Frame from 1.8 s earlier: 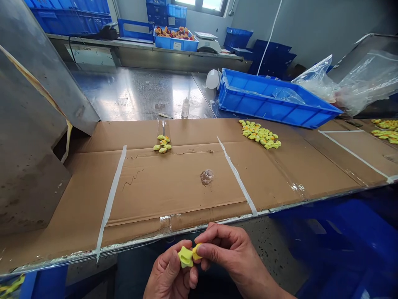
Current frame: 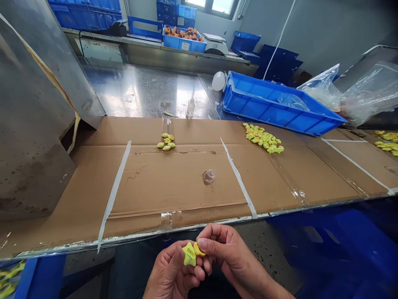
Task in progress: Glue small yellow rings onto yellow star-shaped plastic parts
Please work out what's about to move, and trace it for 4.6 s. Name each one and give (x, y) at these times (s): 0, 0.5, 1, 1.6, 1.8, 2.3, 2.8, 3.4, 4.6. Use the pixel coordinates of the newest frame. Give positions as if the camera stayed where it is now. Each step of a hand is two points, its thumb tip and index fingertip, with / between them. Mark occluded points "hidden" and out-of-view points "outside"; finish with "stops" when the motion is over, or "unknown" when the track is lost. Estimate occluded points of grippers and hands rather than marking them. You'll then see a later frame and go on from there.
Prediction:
yellow plastic star: (189, 254) (188, 246) (183, 234) (181, 236) (181, 236) (181, 236) (180, 236) (181, 236) (187, 231)
small yellow ring: (199, 248) (207, 229) (216, 171) (211, 172) (211, 172) (211, 173) (211, 173) (215, 173) (214, 194)
left hand: (186, 244)/(198, 246) (188, 242)/(190, 234) (184, 230)/(186, 224) (179, 229)/(186, 224) (179, 228)/(186, 225) (179, 229)/(186, 226) (179, 227)/(187, 225) (178, 228)/(186, 227) (184, 225)/(190, 221)
right hand: (198, 240)/(200, 248) (209, 219)/(209, 222) (217, 168)/(215, 171) (212, 168)/(211, 172) (212, 169)/(211, 172) (211, 168)/(210, 173) (212, 169)/(210, 173) (215, 167)/(215, 171) (216, 188)/(214, 190)

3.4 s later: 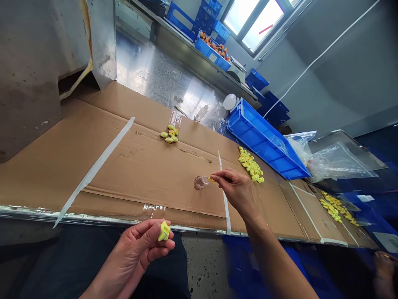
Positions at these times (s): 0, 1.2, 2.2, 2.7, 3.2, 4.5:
yellow plastic star: (164, 232) (175, 228) (181, 234) (181, 235) (180, 242) (179, 246)
small yellow ring: (211, 179) (217, 199) (186, 227) (185, 229) (183, 235) (185, 235)
left hand: (164, 223)/(171, 223) (176, 221)/(178, 219) (179, 233)/(182, 220) (180, 233)/(182, 222) (181, 240)/(182, 232) (178, 232)/(186, 235)
right hand: (214, 174)/(211, 177) (221, 193)/(219, 195) (191, 222)/(187, 223) (189, 222)/(183, 224) (189, 230)/(182, 234) (201, 231)/(193, 229)

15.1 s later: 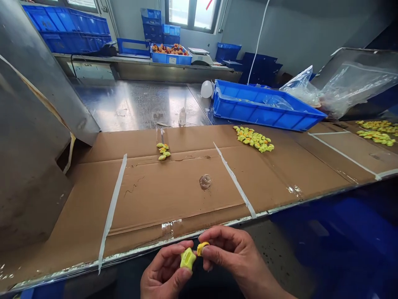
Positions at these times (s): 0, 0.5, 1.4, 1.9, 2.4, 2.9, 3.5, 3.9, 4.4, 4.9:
yellow plastic star: (187, 259) (189, 260) (191, 264) (187, 257) (183, 238) stops
small yellow ring: (202, 248) (198, 254) (200, 254) (197, 253) (218, 181) (207, 176) stops
left hand: (191, 267)/(181, 248) (189, 266)/(185, 246) (192, 269)/(187, 246) (187, 258)/(182, 244) (186, 242)/(180, 228) (182, 241)/(178, 230) (181, 240)/(177, 229) stops
right hand: (201, 248)/(199, 243) (197, 250)/(193, 251) (199, 245)/(198, 251) (196, 247)/(193, 251) (218, 178)/(218, 180) (209, 174)/(206, 177) stops

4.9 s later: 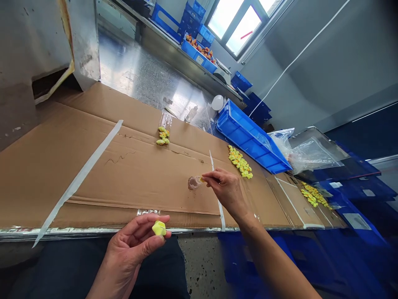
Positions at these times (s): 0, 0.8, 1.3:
yellow plastic star: (159, 228) (165, 227) (180, 231)
small yellow ring: (203, 179) (215, 180) (198, 222)
left hand: (164, 230)/(161, 217) (170, 231)/(165, 217) (185, 242)/(177, 219)
right hand: (204, 175)/(201, 179) (218, 177)/(215, 179) (201, 215)/(199, 216)

